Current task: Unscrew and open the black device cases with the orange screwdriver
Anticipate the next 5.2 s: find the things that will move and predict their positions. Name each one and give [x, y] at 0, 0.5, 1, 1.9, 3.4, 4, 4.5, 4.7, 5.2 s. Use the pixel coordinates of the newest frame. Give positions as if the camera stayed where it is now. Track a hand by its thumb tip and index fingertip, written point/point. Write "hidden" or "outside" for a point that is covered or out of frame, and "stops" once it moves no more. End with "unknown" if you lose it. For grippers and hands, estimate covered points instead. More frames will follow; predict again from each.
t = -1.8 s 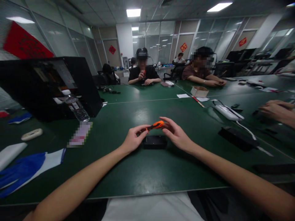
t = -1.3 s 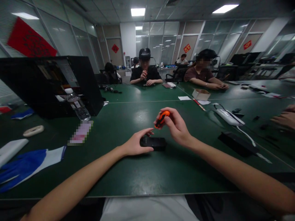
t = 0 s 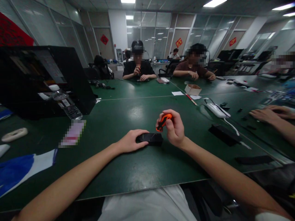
orange and black screwdriver: [162, 123] [157, 126] [157, 128] [158, 126] [164, 120] [162, 120] [159, 119] stops
left hand: [148, 144]/[150, 134] [148, 144]/[150, 134] [146, 146]/[149, 135] [150, 144]/[151, 135] [149, 147]/[155, 137] stops
right hand: [166, 124]/[163, 115] [154, 124]/[154, 125] [156, 128]/[156, 131] [161, 125]/[155, 127] [167, 119]/[164, 121] [167, 120]/[163, 122] [158, 120]/[158, 118] [156, 118]/[157, 116] [155, 114]/[162, 112]

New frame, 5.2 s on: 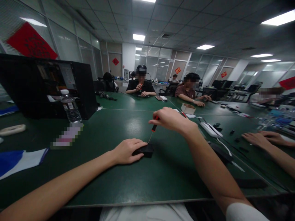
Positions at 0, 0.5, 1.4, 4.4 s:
orange and black screwdriver: [154, 128] [152, 128] [154, 130] [165, 140]
right hand: [149, 123]/[156, 122] [146, 122]/[153, 122] [150, 127]/[147, 126] [162, 136]/[167, 142]

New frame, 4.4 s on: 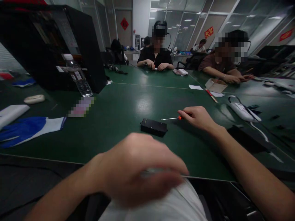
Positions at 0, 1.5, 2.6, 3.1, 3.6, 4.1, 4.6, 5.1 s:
orange and black screwdriver: [182, 118] [186, 122] [184, 125] [174, 121] [167, 120] [175, 115] [175, 115] [166, 117]
right hand: [178, 113]/[183, 120] [185, 114]/[194, 123] [182, 111]/[193, 121] [168, 110]/[175, 122] [164, 123]/[166, 122] [170, 119]/[175, 116] [172, 117]/[177, 115] [167, 120]/[165, 117]

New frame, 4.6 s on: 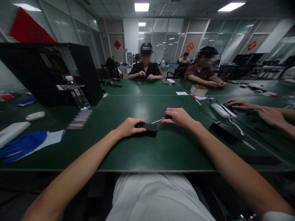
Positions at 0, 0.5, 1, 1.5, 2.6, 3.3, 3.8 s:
orange and black screwdriver: [165, 118] [157, 121] [154, 123] [155, 121] hidden [156, 123] hidden
black device case: [147, 129] [147, 129] [147, 129] [147, 129] [145, 129] [200, 105] [206, 113]
black device case lid: [147, 126] [147, 127] [147, 126] [147, 126] [142, 119] [141, 119] [147, 118]
left hand: [146, 131]/[145, 125] [146, 131]/[146, 124] [146, 131]/[146, 124] [146, 130]/[145, 124] [139, 113]/[137, 119] [139, 113]/[138, 116] [146, 117]/[146, 116]
right hand: [161, 121]/[166, 118] [157, 123]/[156, 121] [156, 125]/[153, 125] [157, 123]/[153, 121] [147, 131]/[146, 121] [197, 106]/[202, 103] [153, 116]/[149, 111]

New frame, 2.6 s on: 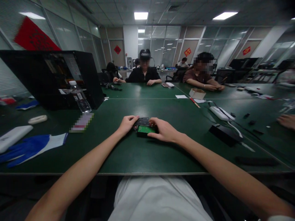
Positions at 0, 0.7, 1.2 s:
black device case: [147, 131] [199, 108] [205, 116]
left hand: [140, 116]/[138, 122] [141, 116]/[139, 119] [147, 120]/[147, 119]
right hand: [148, 133]/[148, 123] [197, 109]/[202, 106] [154, 119]/[150, 114]

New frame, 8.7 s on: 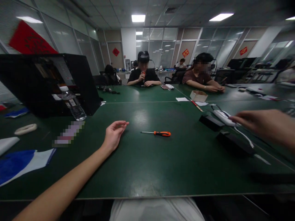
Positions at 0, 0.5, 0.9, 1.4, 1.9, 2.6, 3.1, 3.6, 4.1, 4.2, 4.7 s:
orange and black screwdriver: [159, 133] [159, 133] [157, 133] [161, 127] [168, 130] [157, 129] [156, 124] [160, 124] [159, 126] [160, 123] [158, 121]
black device case: [235, 144] [185, 149] [136, 157] [137, 156] [142, 153] [144, 152] [147, 150] stops
left hand: [125, 127]/[124, 124] [113, 118]/[120, 119] [114, 117]/[125, 120] [139, 169]/[147, 153] [150, 160]/[153, 148] [153, 158]/[155, 148] [154, 154]/[155, 145] [154, 155]/[155, 145] [153, 155]/[154, 145] [153, 155]/[154, 144] [153, 153]/[155, 141]

